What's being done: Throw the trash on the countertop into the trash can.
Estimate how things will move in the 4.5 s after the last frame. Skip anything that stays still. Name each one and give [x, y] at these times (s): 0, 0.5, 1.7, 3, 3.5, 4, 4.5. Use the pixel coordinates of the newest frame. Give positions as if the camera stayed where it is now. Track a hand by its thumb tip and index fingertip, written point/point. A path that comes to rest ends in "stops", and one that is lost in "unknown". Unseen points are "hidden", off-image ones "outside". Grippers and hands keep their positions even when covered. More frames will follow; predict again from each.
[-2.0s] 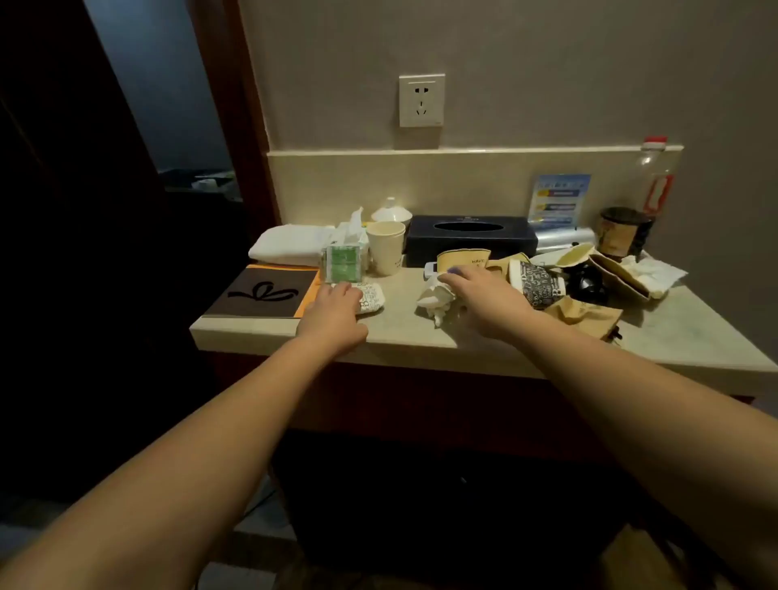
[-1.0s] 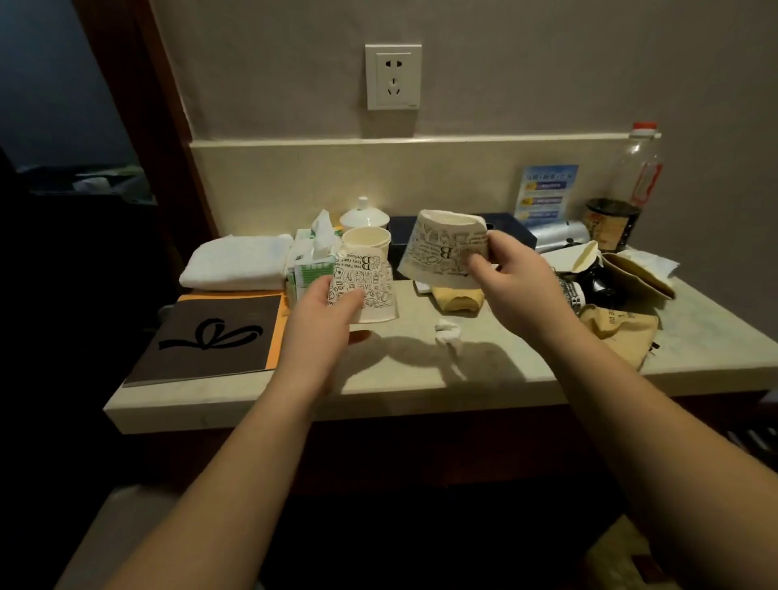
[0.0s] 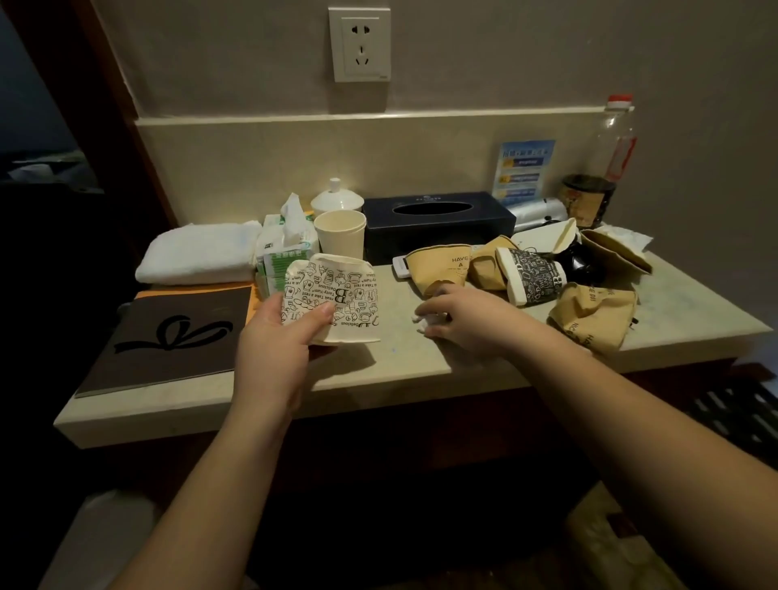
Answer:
flattened white doodle-print paper cup: [304, 296] [362, 301] [666, 576] outside stops
flattened white doodle-print paper cup: [340, 299] [403, 309] outside outside stops
small white tissue scrap: [422, 322] [519, 315] outside hidden hidden hidden hidden
left hand: [330, 304]/[319, 283] [406, 312]/[403, 289] outside outside outside [769, 554]/[731, 529] [696, 474]/[676, 461]
right hand: [420, 325]/[411, 305] [510, 311]/[501, 301] outside outside outside outside [776, 484]/[742, 470]

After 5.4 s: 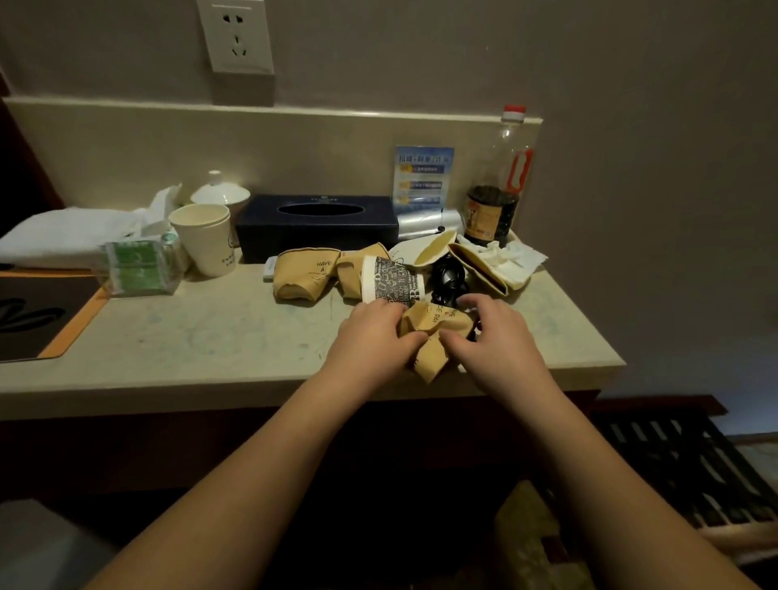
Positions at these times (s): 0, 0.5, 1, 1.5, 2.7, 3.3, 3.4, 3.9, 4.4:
crushed brown paper cup: [434, 333] [394, 308] [283, 234] [305, 266] [292, 284] [277, 288] [274, 288] [268, 284] [427, 400]
crushed brown paper cup: [304, 274] [304, 274] [304, 274] hidden [284, 245] [262, 247] [259, 247] [246, 238] [434, 348]
crushed brown paper cup: [354, 270] [354, 270] [354, 270] [354, 270] [349, 275] [330, 276] [327, 275] [324, 235] [567, 369]
black-and-white patterned paper cup: [391, 281] [391, 281] [391, 281] [390, 290] [393, 285] [375, 284] [372, 283] [366, 247] [578, 401]
left hand: [425, 325]/[409, 309] [388, 306]/[361, 257] [288, 237]/[276, 240] [308, 256]/[286, 265] [295, 273]/[269, 260] [272, 277]/[255, 266] [270, 277]/[253, 266] [261, 271]/[250, 263] [449, 391]/[431, 363]
right hand: [438, 327]/[454, 293] [401, 294]/[398, 252] [370, 219]/[369, 180] [374, 293]/[378, 259] [377, 286]/[376, 258] [347, 291]/[353, 257] [345, 290]/[346, 255] [344, 238]/[341, 191] [593, 395]/[605, 339]

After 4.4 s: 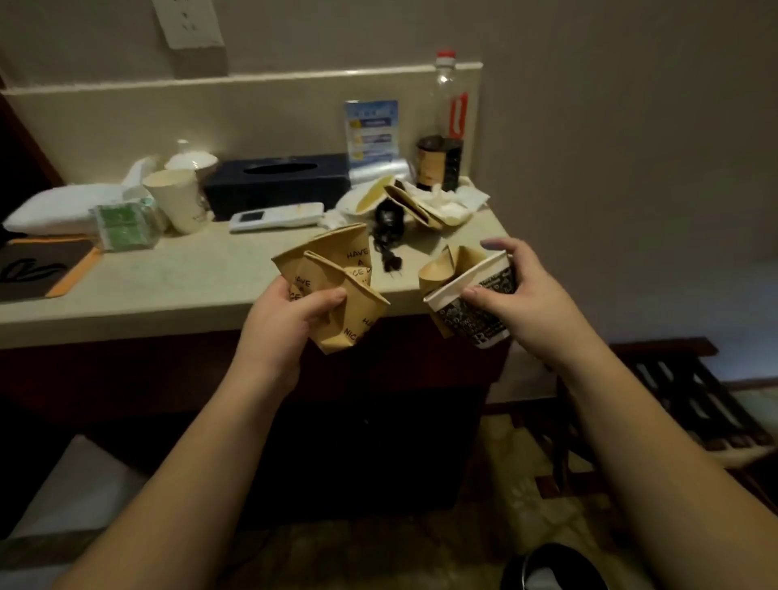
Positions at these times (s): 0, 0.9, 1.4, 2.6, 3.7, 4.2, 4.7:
crushed brown paper cup: [344, 308] [545, 558] [544, 588] outside outside hidden hidden
crushed brown paper cup: [326, 253] [582, 515] [572, 546] [569, 581] hidden hidden hidden
crushed brown paper cup: [447, 269] outside outside outside hidden hidden hidden
black-and-white patterned paper cup: [475, 304] outside outside outside outside hidden hidden
left hand: [344, 289]/[334, 270] [586, 542]/[568, 520] [573, 567]/[561, 555] outside/[553, 588] [575, 474]/[555, 453] [481, 374]/[473, 354] [391, 223]/[389, 213]
right hand: [465, 287]/[479, 241] outside outside outside [631, 497]/[623, 498] [533, 391]/[521, 384] [486, 228]/[479, 226]

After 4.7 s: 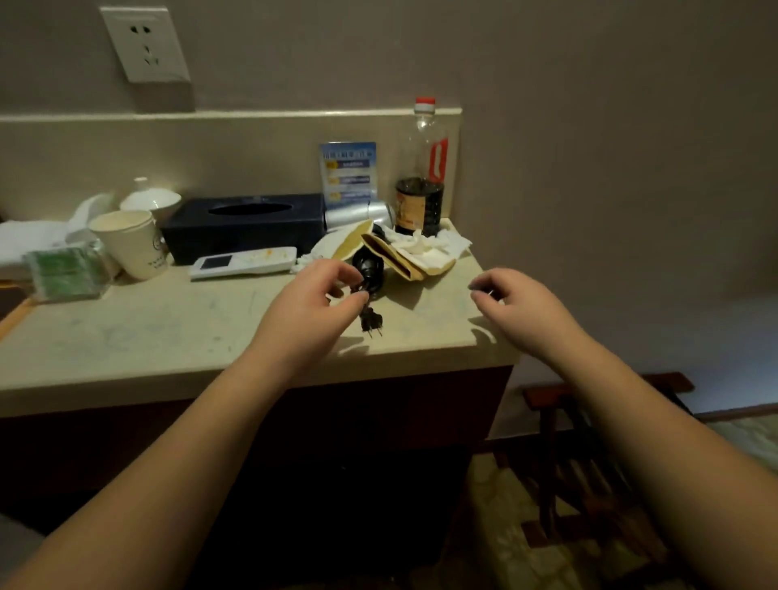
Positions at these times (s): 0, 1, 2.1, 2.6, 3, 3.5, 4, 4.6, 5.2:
flat brown 'Have a nice day' cup: [393, 259] [410, 268] [338, 245] [342, 254] [346, 248] [344, 209] [367, 291] [452, 483] outside
flattened white logo paper cup: [342, 243] [342, 243] hidden hidden [376, 223] [375, 175] [377, 244] [485, 441] outside
flattened white logo paper cup: [428, 258] [427, 263] [465, 246] [461, 248] [466, 251] [477, 214] [491, 286] [588, 505] outside
crumpled white tissue: [453, 243] [453, 243] hidden hidden hidden hidden [470, 252] [590, 473] hidden
left hand: [370, 286]/[369, 275] [399, 247]/[412, 242] [342, 225]/[331, 227] [358, 233]/[329, 241] [352, 227]/[337, 230] [337, 185]/[328, 188] [348, 262]/[347, 263] [465, 460]/[457, 455] outside
right hand: [473, 288]/[465, 283] [430, 272]/[417, 262] [453, 235]/[463, 237] [447, 239]/[460, 240] [452, 240]/[460, 245] [468, 199]/[463, 202] [486, 277]/[481, 254] [598, 510]/[604, 489] outside

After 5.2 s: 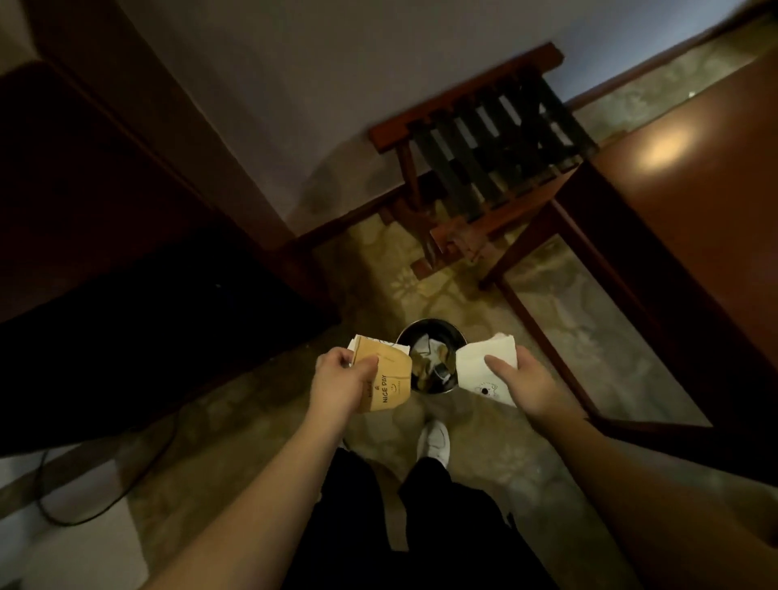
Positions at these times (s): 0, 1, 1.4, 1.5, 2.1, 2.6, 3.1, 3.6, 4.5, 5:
flat brown 'Have a nice day' cup: [383, 375] [417, 375] [416, 364] stops
flattened white logo paper cup: [486, 369] [447, 365] [420, 344] stops
left hand: [376, 353]/[364, 361] [417, 363]/[408, 359] [413, 368]/[403, 365] [412, 368]/[405, 369] [390, 356]/[384, 350] [276, 362]/[265, 338] outside outside outside outside
right hand: [489, 356]/[491, 342] [448, 349]/[450, 352] [447, 356]/[449, 356] [445, 358]/[446, 359] [439, 357]/[439, 358] [376, 331]/[376, 310] [131, 250]/[145, 223] outside outside outside

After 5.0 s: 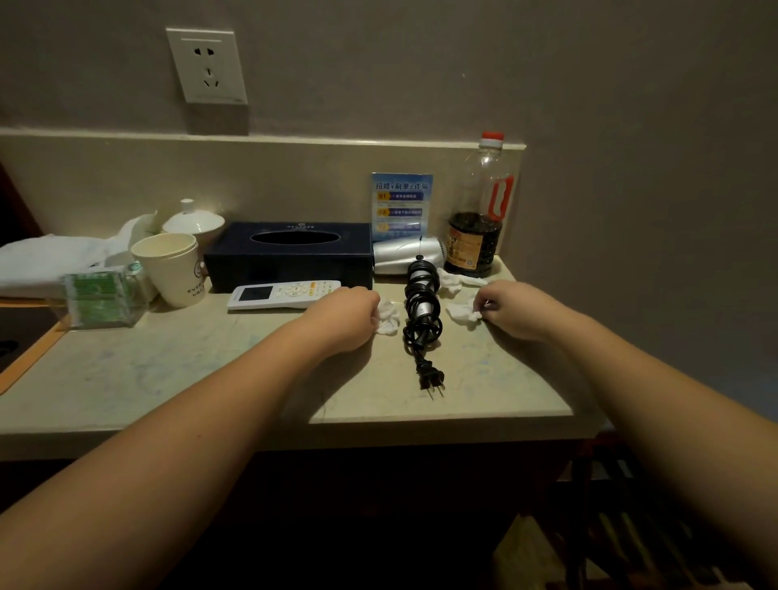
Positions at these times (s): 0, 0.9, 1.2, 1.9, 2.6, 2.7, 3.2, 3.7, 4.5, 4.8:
crumpled white tissue: [385, 317] [378, 321] [378, 324] [451, 372] outside outside outside outside outside outside
crumpled white tissue: [464, 313] [483, 302] [510, 323] [607, 395] outside outside outside outside outside outside
crumpled white tissue: [459, 282] [449, 286] [449, 291] [577, 347] outside outside outside outside outside outside
left hand: [373, 318]/[372, 316] [365, 318]/[373, 307] [365, 323]/[374, 308] [451, 369]/[446, 353] outside outside outside outside outside outside
right hand: [481, 309]/[472, 313] [461, 286]/[449, 271] [457, 285]/[450, 283] [603, 361]/[589, 354] outside outside outside outside outside outside

